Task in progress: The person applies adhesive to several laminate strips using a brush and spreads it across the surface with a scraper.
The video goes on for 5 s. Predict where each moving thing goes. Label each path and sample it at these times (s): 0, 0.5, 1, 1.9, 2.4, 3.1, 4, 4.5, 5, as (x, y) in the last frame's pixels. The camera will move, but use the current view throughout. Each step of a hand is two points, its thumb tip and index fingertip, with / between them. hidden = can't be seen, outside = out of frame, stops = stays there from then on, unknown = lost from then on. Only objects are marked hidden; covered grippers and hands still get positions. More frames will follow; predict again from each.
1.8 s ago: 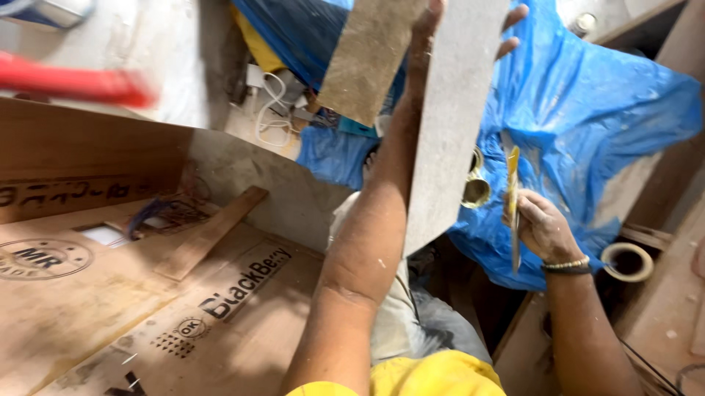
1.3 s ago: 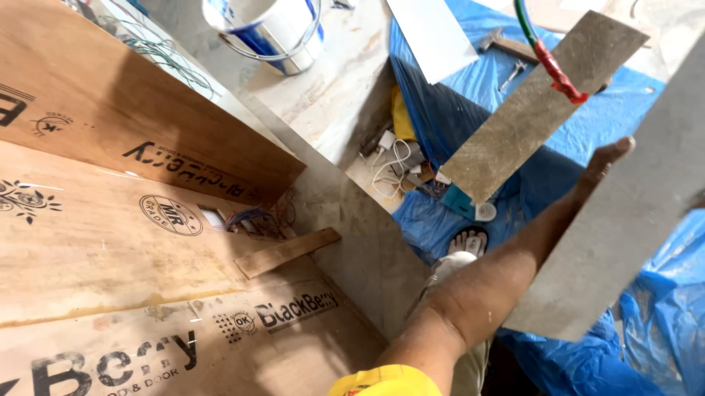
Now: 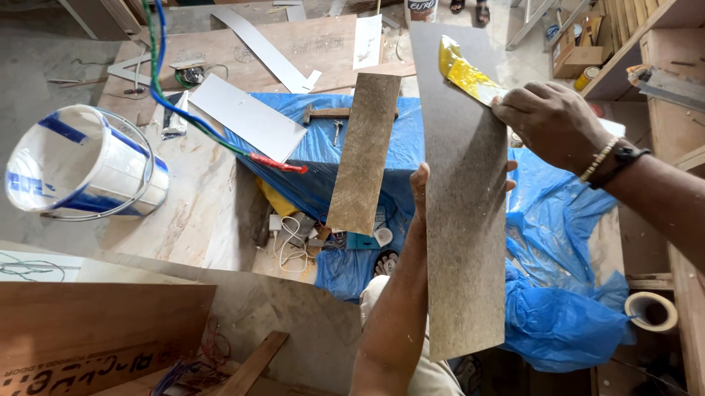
long grey-brown laminate strip: (465, 192) (475, 160) (481, 176) (489, 177) (487, 191) (490, 196) (493, 204) (495, 208) (506, 218)
small white glue-tipped laminate scraper: (490, 90) hidden hidden (546, 48) (543, 68) (518, 95) (566, 53) (625, 65) (560, 38)
left hand: (430, 167)/(487, 154) (451, 155)/(474, 146) (450, 158)/(496, 148) (424, 169)/(512, 147) (432, 169)/(510, 146) (458, 171)/(519, 166) (449, 169)/(531, 157) (442, 177)/(533, 161) (455, 185)/(548, 174)

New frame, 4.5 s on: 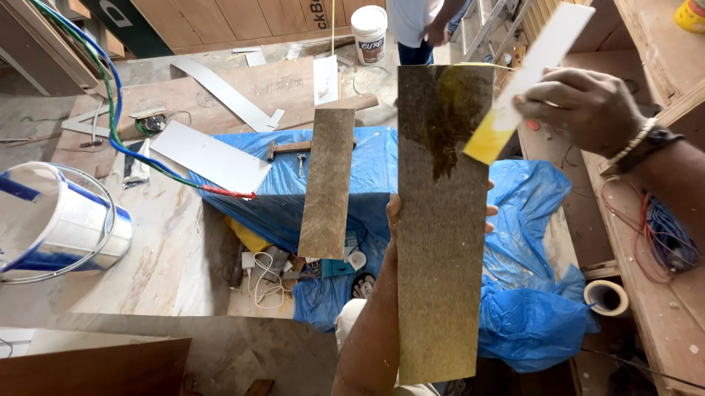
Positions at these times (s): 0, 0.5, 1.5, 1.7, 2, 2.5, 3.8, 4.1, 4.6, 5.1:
long grey-brown laminate strip: (443, 220) (454, 227) (454, 229) (452, 226) (443, 225) (459, 229) (456, 236) (457, 228) (461, 246) (458, 257)
small white glue-tipped laminate scraper: (529, 84) (468, 68) (517, 114) (503, 108) (515, 148) (514, 70) (440, 153) (494, 137) (499, 151) (538, 191)
left hand: (392, 197)/(469, 173) (405, 204)/(484, 183) (406, 207)/(483, 180) (402, 202)/(479, 175) (394, 200)/(466, 177) (413, 201)/(488, 175) (418, 185)/(479, 186) (414, 182)/(479, 177) (411, 189)/(454, 181) (420, 187)/(430, 185)
right hand: (530, 104)/(516, 101) (480, 88)/(458, 86) (525, 120)/(523, 112) (502, 122)/(494, 116) (508, 165)/(501, 156) (525, 85)/(528, 78) (460, 163)/(455, 151) (496, 139)/(496, 127) (498, 160)/(492, 150) (534, 205)/(524, 193)

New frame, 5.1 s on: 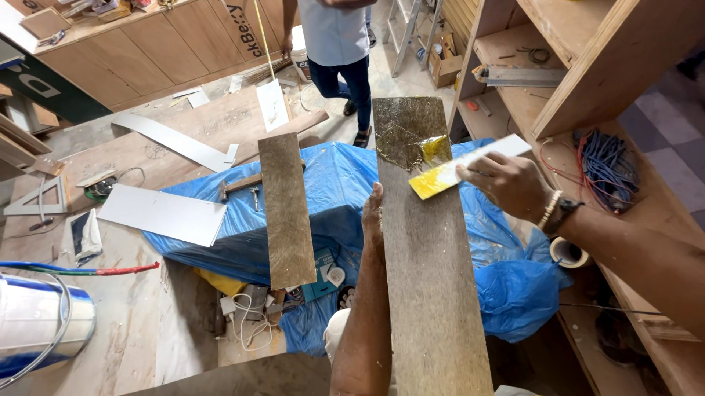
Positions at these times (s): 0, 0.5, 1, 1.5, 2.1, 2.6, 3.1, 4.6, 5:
long grey-brown laminate strip: (426, 244) (436, 229) (439, 236) (453, 221) (436, 203) (447, 217) (434, 197) (429, 185) (431, 200)
small white glue-tipped laminate scraper: (470, 166) (463, 103) (429, 153) (417, 166) (411, 173) (408, 169) (442, 116) (445, 129) (410, 136)
left hand: (374, 187)/(384, 183) (390, 185)/(402, 187) (393, 187)/(406, 188) (409, 185)/(416, 174) (436, 209)/(414, 167) (434, 205)/(427, 185) (404, 198)/(407, 185) (402, 189)/(405, 179) (407, 188)/(408, 181)
right hand: (470, 180)/(459, 171) (471, 110)/(468, 106) (442, 160)/(436, 153) (425, 172)/(418, 161) (417, 171)/(410, 160) (402, 171)/(397, 161) (453, 118)/(450, 114) (463, 147)/(456, 143) (419, 149)/(415, 142)

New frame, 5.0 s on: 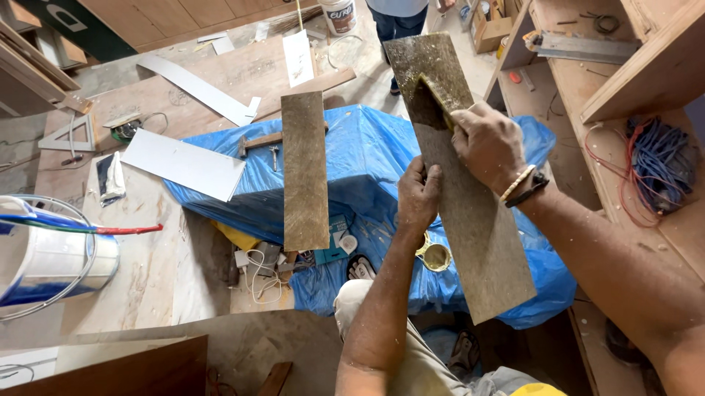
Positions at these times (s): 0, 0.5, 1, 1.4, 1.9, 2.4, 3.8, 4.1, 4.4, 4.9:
long grey-brown laminate strip: (460, 181) (464, 189) (435, 173) (448, 185) (455, 172) (461, 172) (467, 165) (462, 177) (463, 168) (460, 177)
small white glue-tipped laminate scraper: (447, 110) (450, 101) (488, 179) (494, 219) (543, 133) (486, 121) (478, 98) (452, 134) (451, 114) (455, 88)
left hand: (436, 166)/(438, 158) (435, 169)/(440, 166) (398, 156)/(405, 156) (416, 161)/(421, 162) (445, 185)/(435, 166) (451, 184)/(445, 164) (453, 188)/(447, 162) (454, 189)/(448, 162) (449, 186)/(442, 165) (451, 196)/(448, 164)
right hand: (455, 125)/(452, 116) (460, 116)/(459, 108) (503, 186)/(495, 175) (503, 200)/(496, 200) (550, 132)/(547, 133) (493, 127)/(493, 123) (486, 111)/(486, 108) (462, 143)/(462, 135) (463, 121)/(461, 119) (465, 91)/(462, 84)

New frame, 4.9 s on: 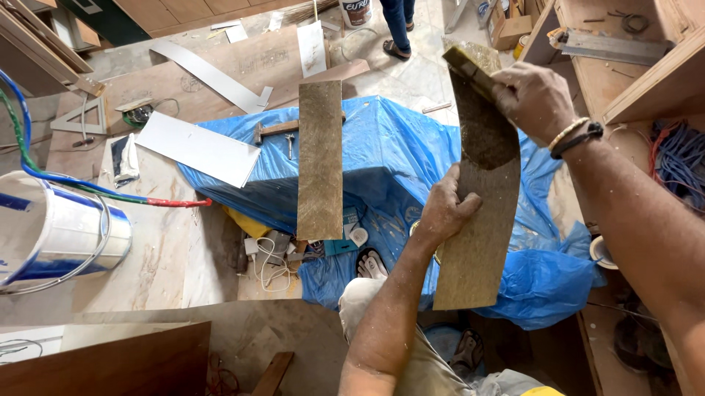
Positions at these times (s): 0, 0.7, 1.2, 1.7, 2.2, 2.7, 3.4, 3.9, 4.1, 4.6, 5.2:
long grey-brown laminate strip: (485, 176) (478, 166) (482, 170) (470, 169) (460, 152) (466, 164) (492, 149) (477, 148) (477, 141) (478, 134) (485, 138)
small white glue-tipped laminate scraper: (485, 82) (447, 145) (509, 139) (515, 169) (535, 126) (484, 128) (501, 110) (470, 133) (463, 140) (469, 127) (510, 123)
left hand: (475, 195)/(473, 162) (465, 190)/(460, 162) (462, 177)/(462, 165) (450, 174)/(453, 161) (440, 165)/(443, 163) (446, 176)/(451, 164) (475, 181)/(476, 163) (481, 188)/(478, 162) (485, 193)/(478, 163) (481, 185)/(483, 177) (455, 167)/(459, 158)
right hand: (495, 86)/(492, 79) (468, 149)/(463, 141) (515, 147)/(511, 138) (515, 185)/(504, 172) (541, 134)/(540, 128) (495, 136)/(490, 132) (510, 127)/(506, 120) (478, 144)/(475, 134) (475, 148)/(470, 137) (478, 132)/(476, 124) (520, 127)/(514, 119)

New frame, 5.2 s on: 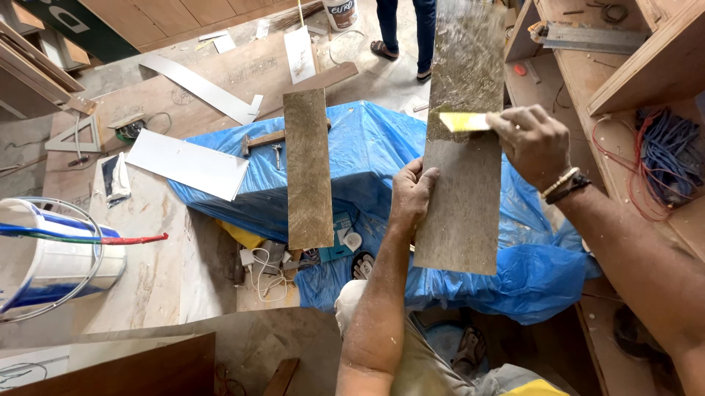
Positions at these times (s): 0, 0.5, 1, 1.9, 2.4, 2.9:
long grey-brown laminate strip: (463, 137) (448, 123) (463, 151) (464, 122) (384, 136) (387, 140)
small white glue-tipped laminate scraper: (485, 121) (519, 141) (484, 111) (466, 122) (514, 187) hidden
left hand: (435, 168)/(439, 158) (423, 165)/(427, 155) (436, 168)/(440, 156) (446, 171)/(445, 157) (382, 165)/(384, 162) (372, 154)/(370, 148)
right hand: (495, 125)/(488, 118) (525, 145)/(519, 140) (496, 112)/(492, 111) (471, 140)/(469, 128) (512, 175)/(510, 166) (423, 226)/(427, 224)

